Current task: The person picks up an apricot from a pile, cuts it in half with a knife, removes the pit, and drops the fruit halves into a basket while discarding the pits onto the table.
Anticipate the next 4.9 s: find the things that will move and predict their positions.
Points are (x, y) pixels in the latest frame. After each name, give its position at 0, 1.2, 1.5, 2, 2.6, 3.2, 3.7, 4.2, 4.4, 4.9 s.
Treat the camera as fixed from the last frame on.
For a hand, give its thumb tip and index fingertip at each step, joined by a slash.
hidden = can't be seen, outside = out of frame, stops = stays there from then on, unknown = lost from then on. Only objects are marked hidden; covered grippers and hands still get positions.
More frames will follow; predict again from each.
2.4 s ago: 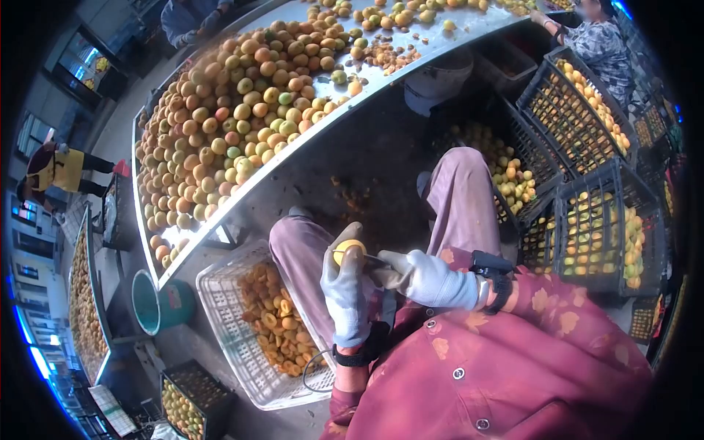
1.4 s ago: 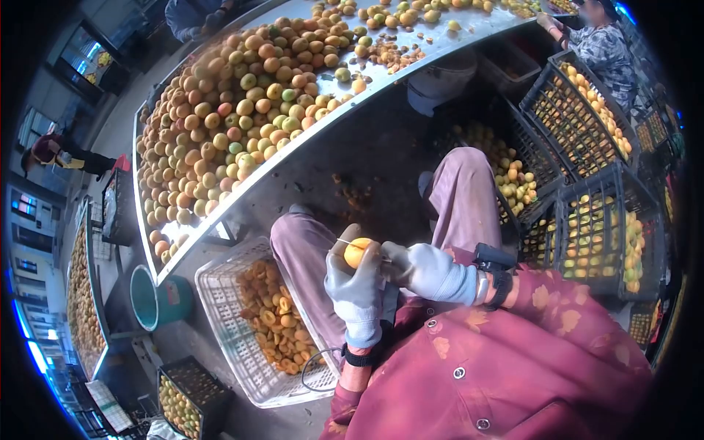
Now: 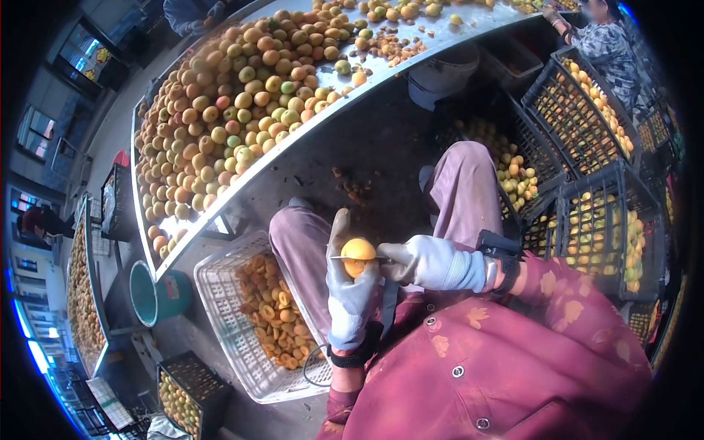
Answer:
curved knife with red handle: (382, 260) (379, 177) (338, 188) (344, 236) (370, 235) (381, 235) (381, 243) (368, 221) (374, 231) (407, 193)
orange apricot: (357, 256) (338, 271) (332, 276) (337, 271) (341, 271) (336, 273) (334, 273) (340, 274) (336, 276) (309, 296)
cut apricot half: hidden (351, 205) (245, 330) hidden hidden hidden hidden hidden hidden hidden
left hand: (368, 260)/(342, 219) (346, 273)/(331, 237) (339, 277)/(327, 250) (347, 270)/(334, 252) (349, 272)/(334, 248) (341, 271)/(333, 251) (340, 274)/(332, 249) (355, 274)/(337, 250) (350, 278)/(341, 256) (309, 290)/(307, 272)
right hand: (388, 275)/(385, 264) (361, 196)/(343, 173) (304, 203)/(289, 189) (323, 244)/(322, 243) (346, 252)/(350, 248) (369, 229)/(357, 248) (373, 231)/(355, 249) (356, 219)/(354, 236) (362, 220)/(357, 237) (403, 173)/(385, 195)

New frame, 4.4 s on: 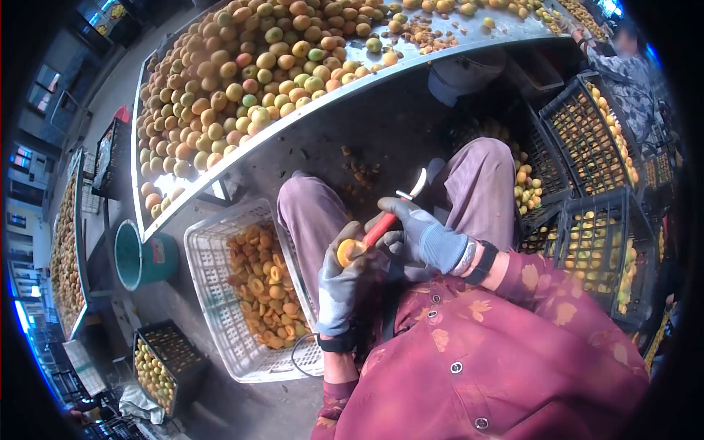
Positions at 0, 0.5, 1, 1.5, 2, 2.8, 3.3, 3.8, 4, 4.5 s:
curved knife with red handle: (394, 211) (436, 177) (505, 142) (498, 139) (503, 140) (501, 137) (468, 176) (450, 211) (445, 222) (439, 234)
orange apricot: (350, 253) (320, 272) hidden hidden hidden hidden hidden hidden hidden hidden
yellow-orange apricot: hidden hidden (232, 63) (232, 63) (231, 51) (242, 55) (324, 116) (406, 217) (407, 232) (406, 251)
left hand: (366, 257)/(357, 233) (323, 265)/(319, 246) (238, 267)/(227, 262) (230, 145)/(232, 135) (231, 72)/(225, 66) (244, 76)/(236, 61) (328, 150)/(300, 113) (401, 231)/(384, 187) (412, 243)/(377, 197) (404, 261)/(398, 217)
right hand: (383, 198)/(375, 216) (435, 156)/(412, 176) (492, 134)/(485, 146) (485, 140)/(479, 148) (490, 143)/(483, 152) (493, 136)/(483, 135) (469, 172)/(448, 181) (453, 219)/(436, 226) (450, 233)/(436, 230) (446, 242)/(446, 235)

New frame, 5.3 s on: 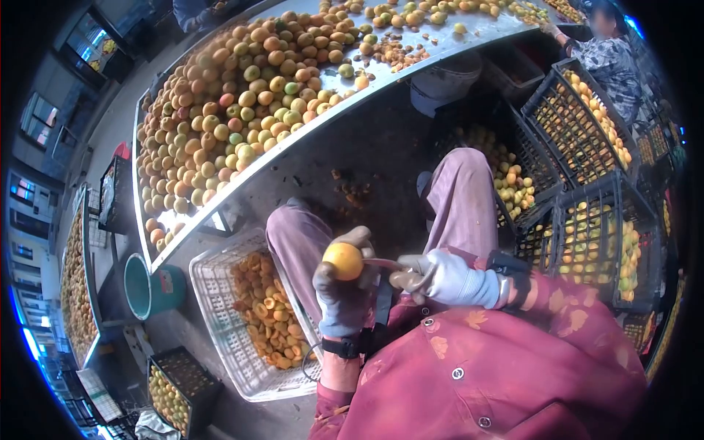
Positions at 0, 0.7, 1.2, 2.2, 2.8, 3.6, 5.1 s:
curved knife with red handle: (393, 266) (398, 255) (389, 258) (385, 259) (382, 260) (401, 261) (508, 163)
yellow-orange apricot: (342, 261) (340, 258) (344, 247) (355, 252) (355, 256) (356, 258) hidden
cut apricot half: hidden hidden hidden hidden hidden (399, 248) (395, 169)
left hand: (314, 266)/(361, 234) (333, 265)/(331, 222) (319, 248)/(356, 221) (333, 248)/(378, 240) (340, 246)/(374, 245) (345, 250)/(352, 237) (387, 179)/(383, 172)
right hand: (394, 276)/(403, 284) (399, 269)/(414, 264) (387, 274)/(396, 266) (381, 274)/(391, 269) (378, 273)/(384, 266) (397, 259)/(392, 281) (501, 154)/(500, 173)

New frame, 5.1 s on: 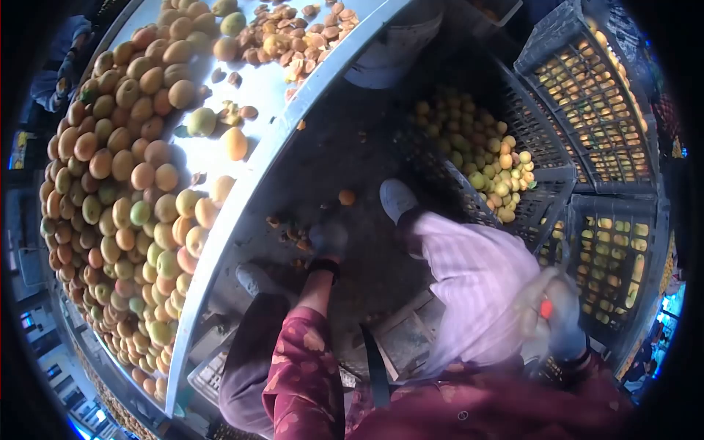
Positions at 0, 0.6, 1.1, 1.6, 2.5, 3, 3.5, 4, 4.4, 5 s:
curved knife with red handle: (547, 306) (542, 318) (538, 328) (508, 367) outside outside outside outside outside outside
yellow-orange apricot: hidden hidden (363, 323) (352, 395) outside outside outside outside (339, 435) (340, 429)
cut apricot half: (347, 197) (357, 226) (382, 300) outside hidden hidden hidden hidden hidden hidden
left hand: (340, 217)/(332, 205) (359, 203)/(335, 200) (387, 319)/(368, 274) outside outside outside outside outside outside/(318, 422) (344, 435)/(333, 413)
right hand: (539, 292)/(529, 309) (581, 287)/(570, 303) (550, 293)/(514, 312) (512, 369)/(479, 366) outside outside outside outside outside outside

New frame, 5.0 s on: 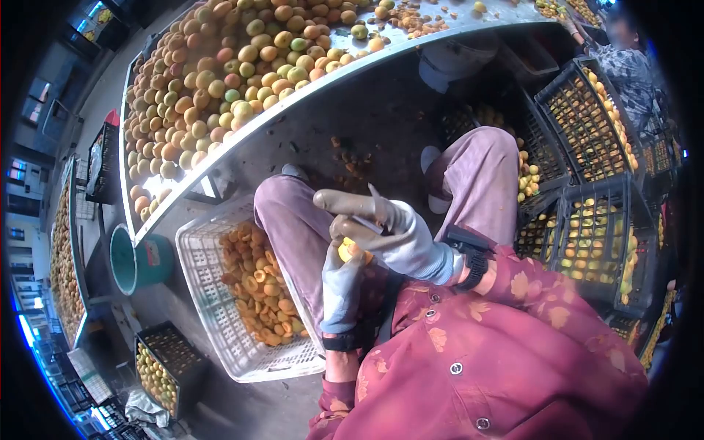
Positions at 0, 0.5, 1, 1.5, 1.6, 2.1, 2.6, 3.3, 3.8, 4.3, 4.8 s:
curved knife with red handle: (377, 214) (385, 229) (404, 210) (410, 212) (413, 209) (386, 217) (447, 21) (499, 134) (498, 144) (492, 150) (447, 207)
orange and green apricot: hidden hidden hidden hidden hidden hidden hidden (205, 41) (235, 52) (283, 74) (324, 150)
left hand: (360, 248)/(354, 231) (359, 246)/(347, 227) (362, 252)/(350, 228) (364, 250)/(358, 227) (367, 252)/(363, 228) (374, 248)/(376, 242) (238, 273)/(222, 267) (234, 108)/(230, 97) (254, 55)/(242, 47) (254, 82)/(280, 70) (285, 157)/(329, 129)
right hand: (343, 229)/(327, 199) (369, 243)/(365, 228) (387, 214)/(381, 216) (401, 207)/(390, 218) (400, 206)/(391, 217) (373, 238)/(371, 226) (447, 4)/(438, 11) (487, 126)/(479, 119) (495, 128)/(484, 119) (484, 140)/(472, 128) (446, 217)/(435, 219)

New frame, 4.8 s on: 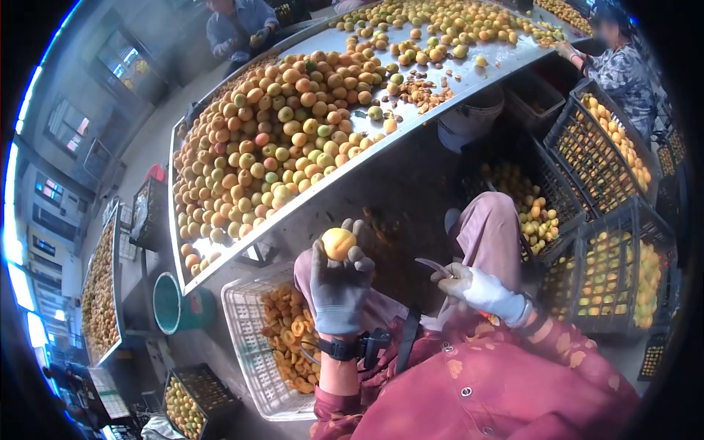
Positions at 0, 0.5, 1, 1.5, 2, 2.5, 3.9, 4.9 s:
curved knife with red handle: (445, 273) (412, 285) (406, 290) (406, 296) (409, 295) stops
orange and green apricot: (338, 243) (360, 281) (366, 292) (370, 293) (381, 294) (388, 295) (399, 290) (400, 293)
left hand: (313, 245)/(345, 221) (331, 270)/(367, 255) (338, 279)/(376, 268) (347, 279)/(384, 272) (361, 286)/(383, 271) (370, 283)/(398, 274) (388, 281)/(402, 281) (385, 281)/(407, 289)
right hand: (443, 282)/(438, 283) (415, 305)/(408, 290) (412, 304)/(408, 290) (415, 308)/(413, 293) (412, 308)/(417, 301) (410, 310)/(419, 304) (413, 305)/(420, 295) (413, 307)/(415, 295)

